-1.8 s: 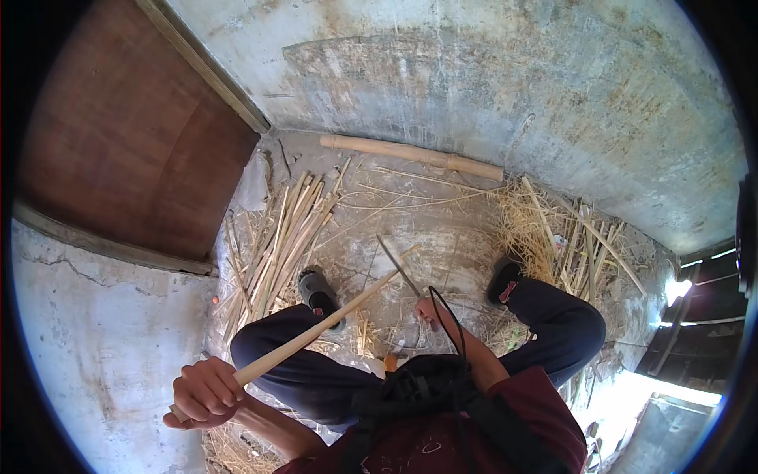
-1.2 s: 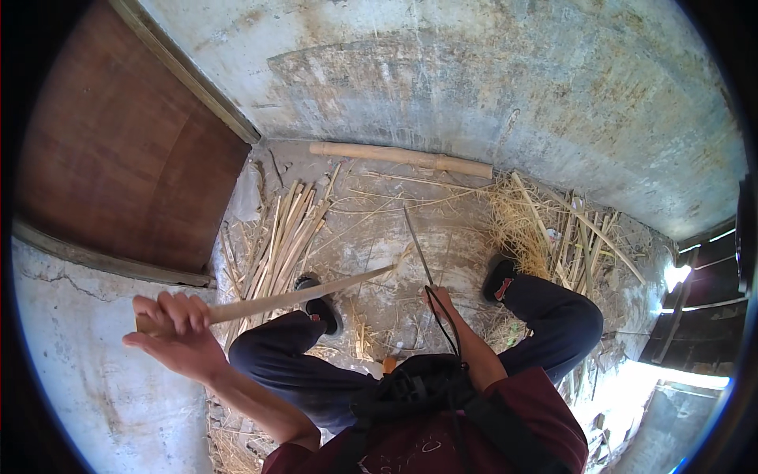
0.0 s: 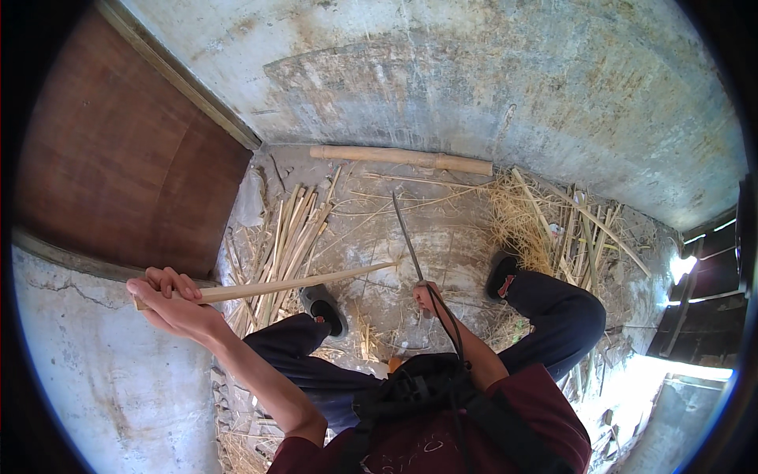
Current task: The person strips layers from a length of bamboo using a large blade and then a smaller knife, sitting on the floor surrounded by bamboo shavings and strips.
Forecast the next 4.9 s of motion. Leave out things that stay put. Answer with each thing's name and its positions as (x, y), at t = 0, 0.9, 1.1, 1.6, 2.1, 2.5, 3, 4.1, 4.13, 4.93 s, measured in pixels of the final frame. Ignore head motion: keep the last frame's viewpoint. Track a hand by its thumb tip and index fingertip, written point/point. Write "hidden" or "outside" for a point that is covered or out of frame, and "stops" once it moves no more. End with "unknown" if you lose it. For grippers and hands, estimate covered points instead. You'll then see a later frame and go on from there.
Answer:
long flat bamboo strip: (278, 286) (275, 278) (274, 279) (272, 292) (279, 295) (281, 296) (278, 311) (283, 309) (283, 311) (297, 337)
large dark machete: (412, 251) (401, 261) (417, 229) (399, 274) (408, 255) (405, 258) (404, 279) (408, 274) stops
left hand: (121, 286)/(155, 291) (118, 276)/(154, 286) (118, 281)/(152, 291) (119, 300)/(152, 309) (125, 314)/(157, 322) (126, 313)/(160, 320) (129, 341)/(163, 342) (130, 337)/(168, 339) (130, 338)/(168, 340) (162, 411)/(198, 387)
right hand: (414, 293)/(418, 296) (409, 300)/(416, 301) (406, 279)/(411, 284) (412, 307)/(418, 311) (412, 293)/(415, 295) (418, 302)/(420, 304) (416, 315)/(422, 319) (421, 314)/(427, 314) (422, 312)/(427, 313) (425, 312)/(426, 319)

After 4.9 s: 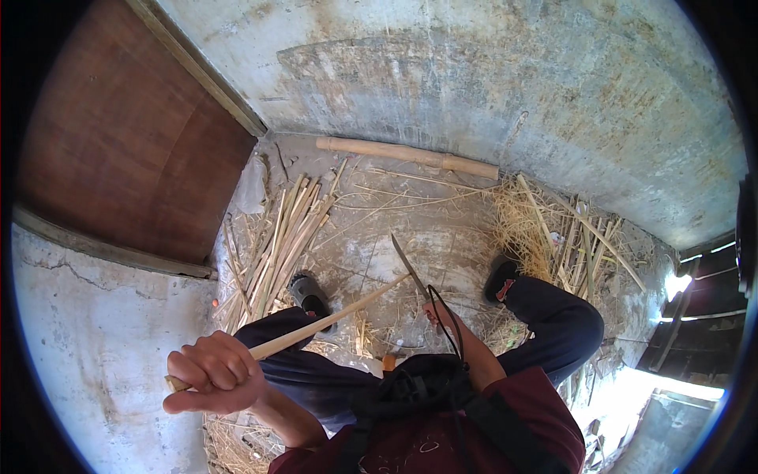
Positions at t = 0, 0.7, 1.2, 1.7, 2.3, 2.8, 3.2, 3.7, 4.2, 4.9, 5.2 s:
long flat bamboo strip: (306, 332) (309, 330) (313, 318) (318, 328) (316, 317) (306, 320) (307, 279) (330, 259) (300, 270) (283, 278) (293, 263)
large dark machete: (413, 274) (409, 275) (415, 252) (423, 282) (415, 277) (413, 275) (417, 281) (418, 266) (410, 272) (399, 280) (410, 274)
left hand: (161, 405)/(199, 380) (167, 406)/(207, 380) (160, 385)/(202, 363) (169, 400)/(213, 375) (154, 373)/(199, 355) (146, 349)/(191, 347) (154, 331)/(200, 316) (161, 295)/(214, 283) (149, 297)/(194, 290) (141, 288)/(186, 286) (140, 271)/(184, 274)
right hand: (421, 311)/(422, 318) (422, 306)/(427, 310) (417, 294)/(421, 299) (429, 304)/(429, 317) (423, 305)/(426, 307) (425, 305)/(429, 309) (429, 311)/(434, 312) (424, 300)/(428, 300) (414, 299)/(420, 305) (417, 306)/(422, 307) (416, 305)/(416, 312)

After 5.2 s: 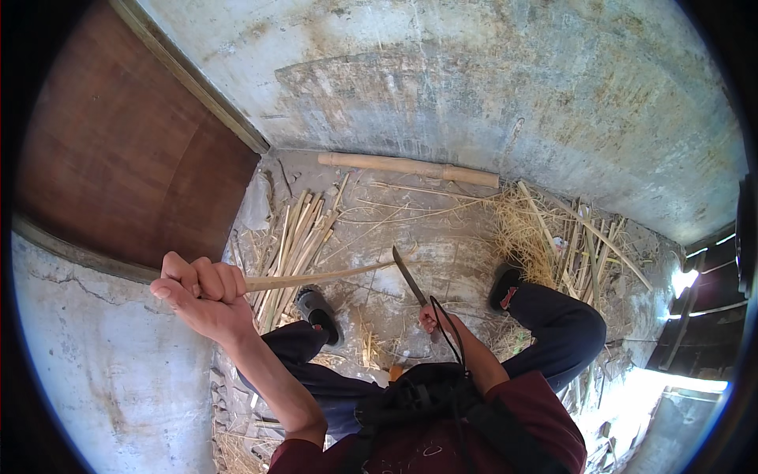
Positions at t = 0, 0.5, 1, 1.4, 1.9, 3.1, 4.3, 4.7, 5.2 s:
long flat bamboo strip: (290, 281) (281, 288) (284, 282) (286, 287) (324, 264) (350, 250) (367, 268) (364, 274) (363, 278)
large dark machete: (413, 286) (401, 288) (421, 281) (435, 249) (507, 153) (484, 86) (397, 158) (390, 157) (383, 160)
left hand: (148, 290)/(189, 293) (140, 290)/(180, 297) (137, 276)/(176, 289) (117, 302)/(145, 313) (158, 372)/(174, 373) (382, 246)/(363, 235) (374, 271)/(364, 276) (367, 282)/(355, 285) (366, 288)/(355, 289)
right hand: (420, 316)/(421, 323) (421, 316)/(424, 317) (423, 308)/(423, 317) (430, 286)/(432, 289) (467, 185)/(463, 197) (464, 168)/(467, 181) (454, 210)/(458, 204) (455, 209)/(460, 198) (457, 208)/(461, 198)

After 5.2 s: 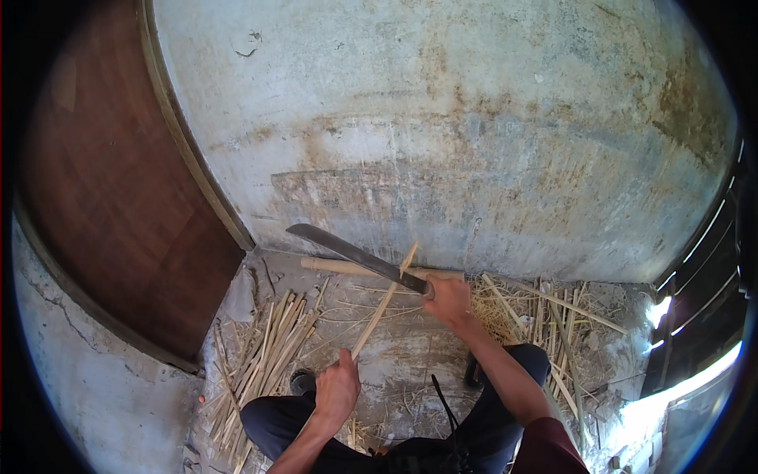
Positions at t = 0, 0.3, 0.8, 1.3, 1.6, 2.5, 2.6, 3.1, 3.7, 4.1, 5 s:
long flat bamboo strip: (354, 354) (355, 360) (351, 357) (355, 356) (357, 359) (348, 366) (348, 367) (353, 373) (344, 412) (319, 453) (329, 451)
large dark machete: (367, 261) (365, 280) (429, 259) (362, 266) (343, 303) (387, 247) (388, 243) (412, 236) (416, 321) (407, 348) (398, 353)
left hand: (357, 362)/(348, 364) (353, 368)/(345, 369) (353, 359)/(350, 375) (356, 336)/(357, 365) (374, 356)/(363, 358) (363, 373)/(355, 383) (358, 370)/(357, 383) (356, 348)/(362, 372) (377, 376)/(374, 388) (381, 385)/(377, 397) (378, 392)/(377, 406)
right hand: (428, 296)/(431, 289) (425, 297)/(426, 288) (433, 284)/(440, 285) (419, 298)/(422, 287) (410, 317)/(409, 305) (420, 291)/(427, 290) (420, 292)/(427, 291) (424, 291)/(439, 301) (437, 342)/(443, 359) (426, 364)/(432, 381) (410, 362)/(422, 380)

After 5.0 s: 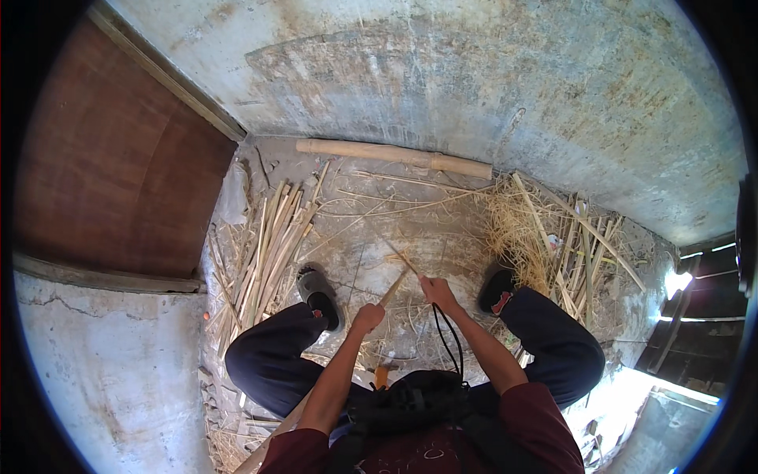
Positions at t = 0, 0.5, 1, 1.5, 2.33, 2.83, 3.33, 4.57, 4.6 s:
long flat bamboo strip: (326, 374) (329, 371) (329, 374) (328, 380) (387, 304) stops
large dark machete: (406, 262) (395, 268) (400, 270) (407, 278) (395, 270) (400, 274) (392, 265) (407, 237) (408, 245)
right hand: (420, 275)/(431, 297) (415, 281)/(428, 302) (419, 296)/(427, 311) (415, 284)/(423, 298) (415, 285)/(429, 305) (420, 290)/(432, 305) (412, 284)/(425, 300) (424, 273)/(428, 291) (424, 277)/(430, 293)

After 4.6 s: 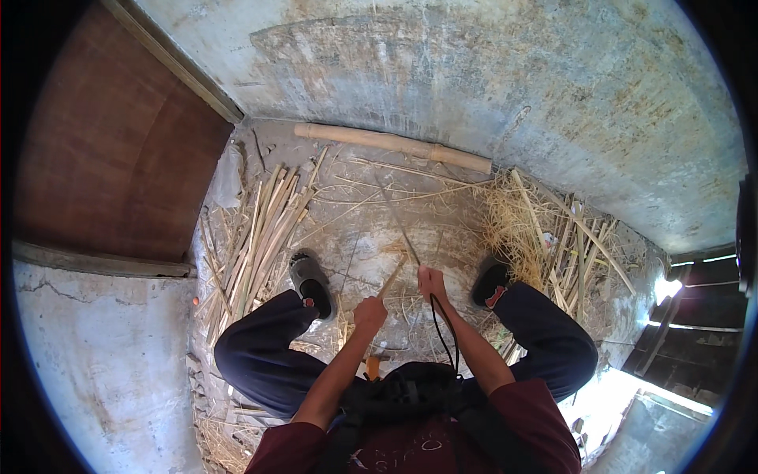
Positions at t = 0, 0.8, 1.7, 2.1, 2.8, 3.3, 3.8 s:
long flat bamboo strip: (381, 294) (383, 294) (382, 294) (381, 297) (380, 294) (377, 290) (359, 328)
large dark machete: (404, 235) (400, 262) (405, 276) (405, 281) (402, 277) (433, 262) (431, 259)
right hand: (419, 268)/(423, 285) (414, 279)/(426, 295) (420, 294)/(425, 307) (422, 300)/(429, 313) (420, 304)/(427, 317) (432, 295)/(440, 302) (431, 297)/(440, 297)

